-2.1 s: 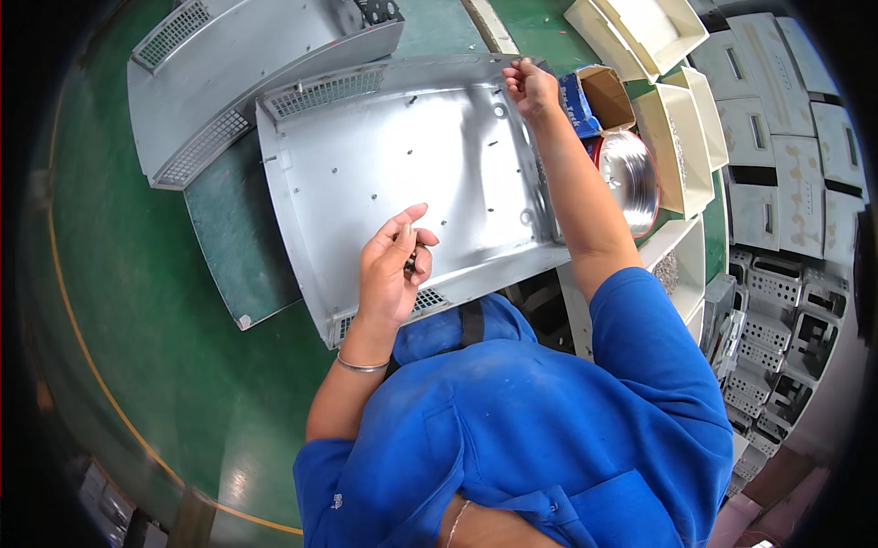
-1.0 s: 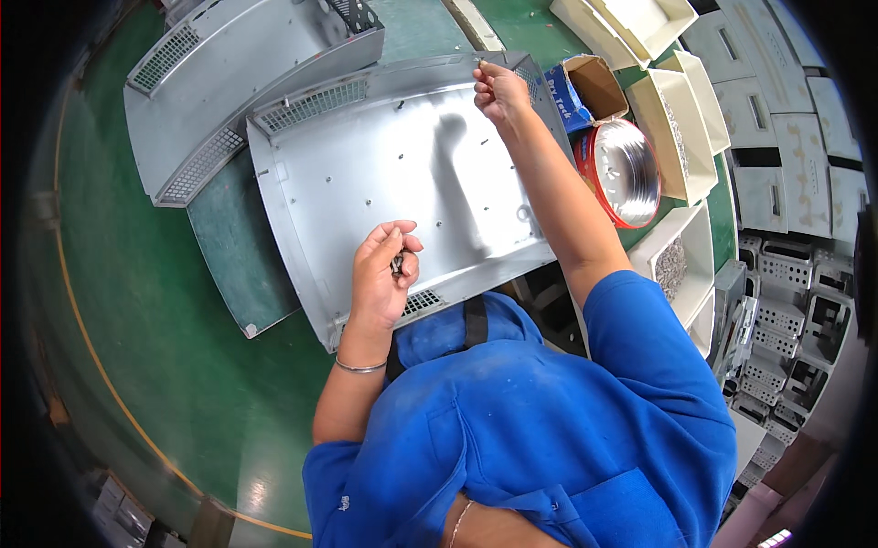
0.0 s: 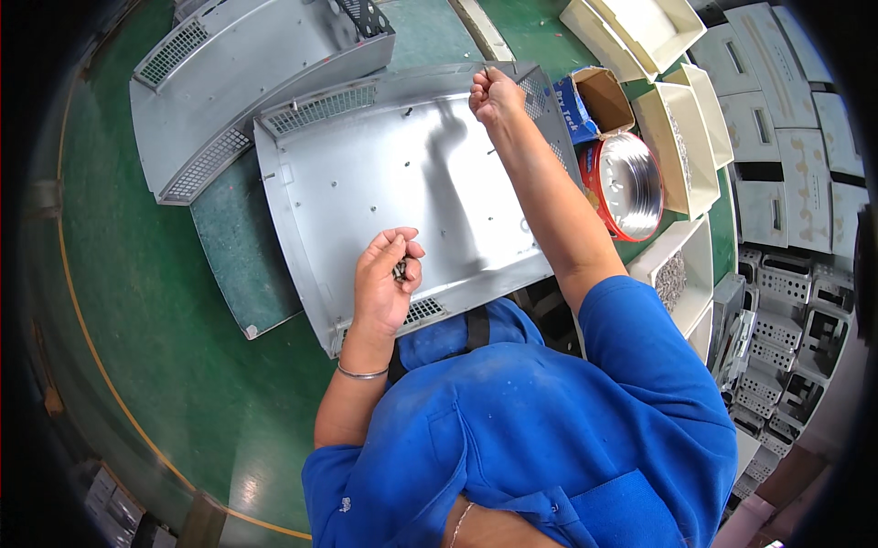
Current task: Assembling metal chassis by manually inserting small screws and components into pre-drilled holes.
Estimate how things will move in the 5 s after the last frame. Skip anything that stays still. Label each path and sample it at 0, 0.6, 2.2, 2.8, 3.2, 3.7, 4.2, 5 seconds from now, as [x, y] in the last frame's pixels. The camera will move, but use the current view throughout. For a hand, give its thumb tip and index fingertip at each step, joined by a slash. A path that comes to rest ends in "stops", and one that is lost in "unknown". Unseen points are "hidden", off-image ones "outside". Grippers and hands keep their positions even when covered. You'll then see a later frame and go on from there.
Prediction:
small metal standoff: hidden hidden [395, 242] [450, 207] [523, 175] [527, 175] [521, 170] [519, 176]
right hand: [491, 68]/[480, 72] [495, 67]/[480, 72] [407, 232]/[401, 221] [462, 208]/[462, 206] [530, 176]/[532, 171] [529, 176]/[533, 172] [521, 173]/[530, 176] [416, 244]/[413, 238]

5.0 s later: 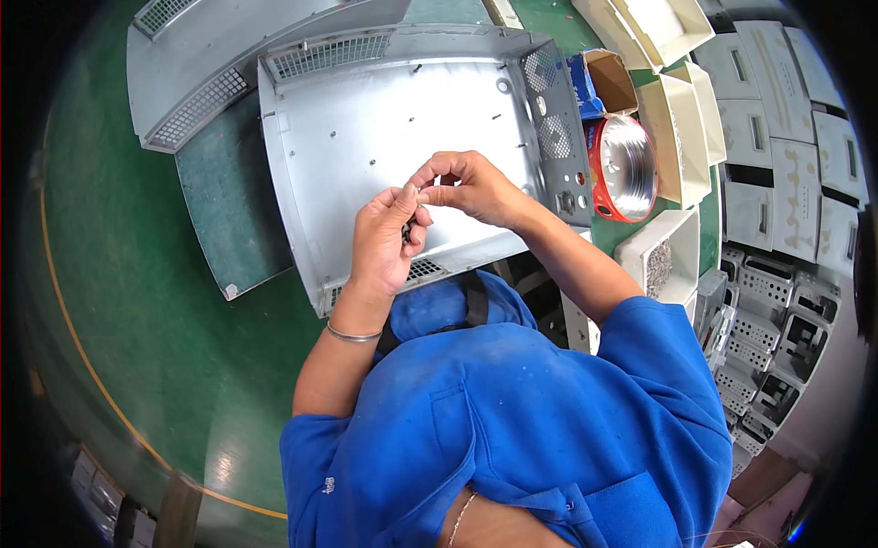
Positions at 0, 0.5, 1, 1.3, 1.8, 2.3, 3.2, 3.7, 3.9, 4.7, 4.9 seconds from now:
handful of small metal standoffs: [407, 232] [408, 225] [408, 225] [408, 225] [408, 227] [413, 223] [422, 233] [503, 242] [529, 246] [604, 257] [586, 281]
small metal standoff: [414, 192] [494, 178] [495, 179] [495, 181] [492, 184] [491, 181] hidden hidden hidden hidden hidden
right hand: [420, 197]/[417, 191] [502, 179]/[498, 176] [502, 181]/[498, 176] [502, 182]/[499, 178] [494, 184]/[502, 182] [490, 180]/[503, 181] [437, 206]/[436, 195] [474, 177]/[432, 176] [514, 180]/[496, 181] [617, 241]/[613, 238] [601, 266]/[598, 264]

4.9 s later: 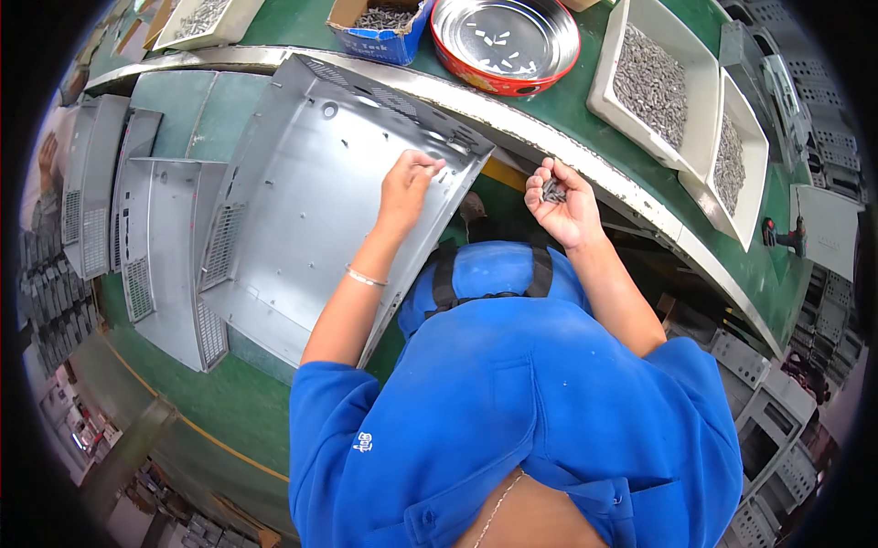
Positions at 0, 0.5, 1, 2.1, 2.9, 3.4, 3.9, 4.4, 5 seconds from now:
handful of small metal standoffs: [553, 190] [562, 215] [561, 216] [549, 202] [546, 199] [545, 197] stops
left hand: [433, 169]/[431, 164] [452, 161]/[450, 158] [452, 160]/[450, 159] [436, 170]/[429, 163] [443, 173]/[445, 167] stops
right hand: [558, 161]/[550, 164] [569, 189]/[562, 190] [568, 189]/[559, 191] [554, 175]/[545, 177] unknown

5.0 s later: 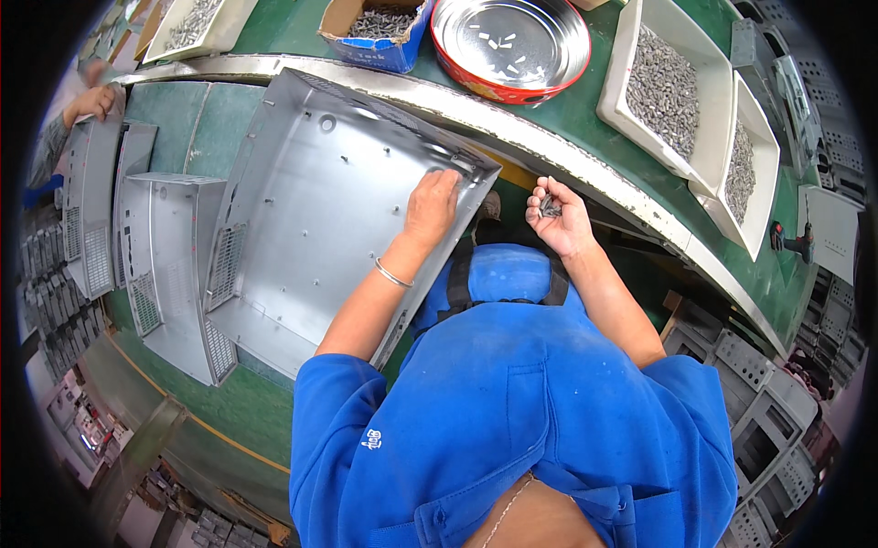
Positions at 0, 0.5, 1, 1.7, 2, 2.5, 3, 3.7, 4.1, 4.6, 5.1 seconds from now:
handful of small metal standoffs: [550, 207] [548, 206] [546, 206] [506, 194] [506, 194] [532, 193] [540, 196] [549, 196] [546, 198] [525, 200] [535, 202]
small metal standoff: hidden hidden hidden hidden [493, 181] [444, 152] [446, 153] [451, 154] [452, 155] hidden hidden
small metal standoff: hidden hidden hidden hidden hidden hidden hidden hidden hidden [512, 186] [458, 157]
left hand: [453, 189]/[455, 181] [457, 190]/[457, 184] [465, 188]/[455, 188] [484, 183]/[488, 163] [484, 186]/[485, 174] [437, 153]/[440, 151] [444, 155]/[443, 152] [446, 157]/[445, 155] [449, 158]/[443, 156] [502, 193]/[507, 174] [456, 162]/[455, 155]
right hand: [552, 179]/[544, 183] [550, 178]/[541, 182] [548, 177]/[540, 181] [524, 152]/[475, 150] [515, 155]/[469, 150] [540, 160]/[507, 152] [546, 166]/[519, 158] [554, 167]/[528, 159] [552, 169]/[526, 162] [540, 161]/[497, 161] [545, 169]/[515, 160]

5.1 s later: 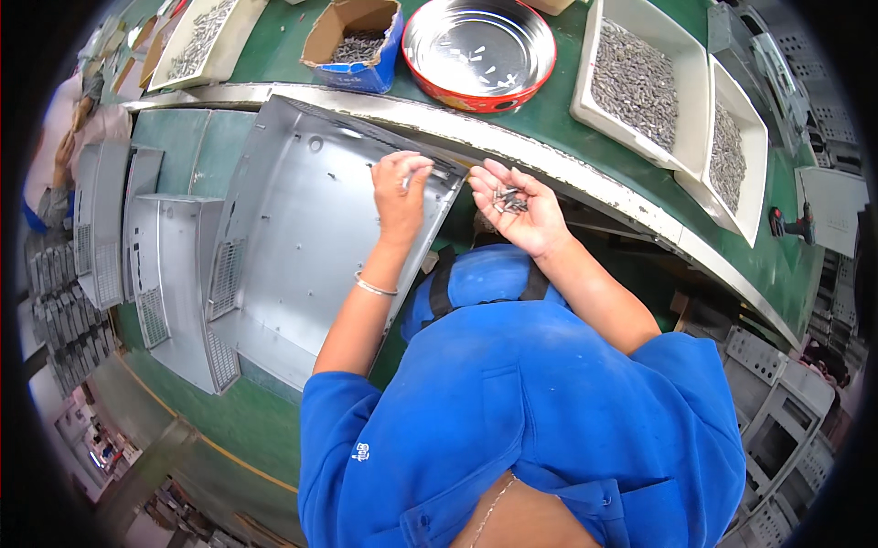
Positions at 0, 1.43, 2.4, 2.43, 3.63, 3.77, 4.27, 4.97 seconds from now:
handful of small metal standoffs: [509, 201] [519, 199] [515, 193] [514, 192] [497, 166] [503, 161] [497, 172] [498, 171]
small metal standoff: [431, 164] [449, 168] [448, 171] [447, 170] hidden hidden hidden hidden
left hand: [430, 169]/[427, 163] [447, 173]/[439, 169] [448, 178]/[443, 171] [447, 177]/[442, 171] [394, 158]/[395, 151] [403, 154]/[404, 150] [407, 151]/[405, 146] [409, 143]/[416, 145]
right hand: [516, 169]/[487, 163] [524, 171]/[499, 163] [520, 164]/[494, 158] [519, 164]/[492, 158] [488, 136]/[457, 141] [495, 133]/[465, 136] [491, 141]/[464, 142] [493, 143]/[467, 142]

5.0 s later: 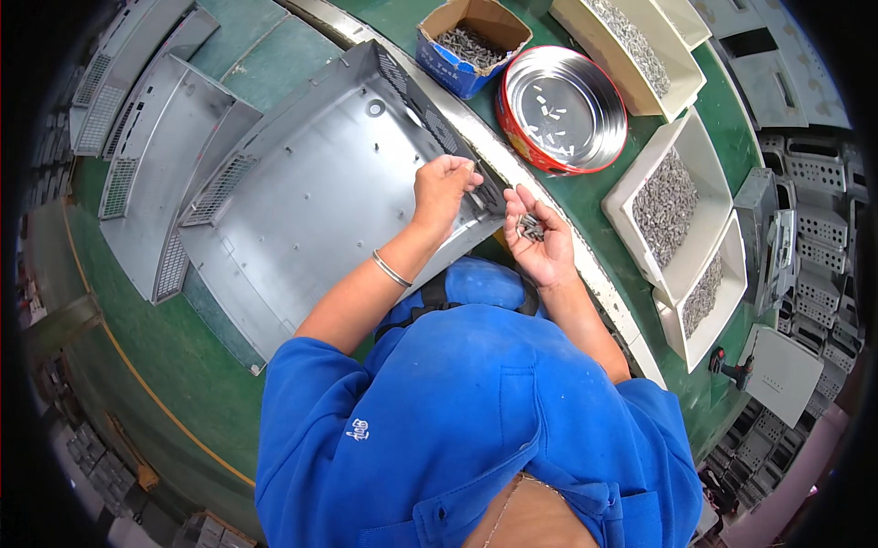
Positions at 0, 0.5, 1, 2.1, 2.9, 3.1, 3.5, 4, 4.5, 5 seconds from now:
handful of small metal standoffs: [531, 227] [528, 225] [521, 243] [543, 241] [537, 237] [538, 235] [540, 232] [543, 224] [510, 197] [485, 174]
small metal standoff: hidden hidden [510, 233] [478, 202] [480, 230] [481, 229] [482, 232] [490, 230] hidden hidden
left hand: [473, 162]/[475, 167] [471, 171]/[470, 166] [503, 232]/[506, 225] [468, 203]/[469, 200] [471, 233]/[472, 232] [473, 233]/[474, 232] [477, 233]/[474, 234] [489, 234]/[471, 236] [483, 186]/[482, 181] [473, 172]/[466, 166]
right hand: [541, 203]/[517, 188] [550, 194]/[514, 182] [539, 210]/[500, 202] [555, 217]/[534, 202] [546, 212]/[527, 199] unknown

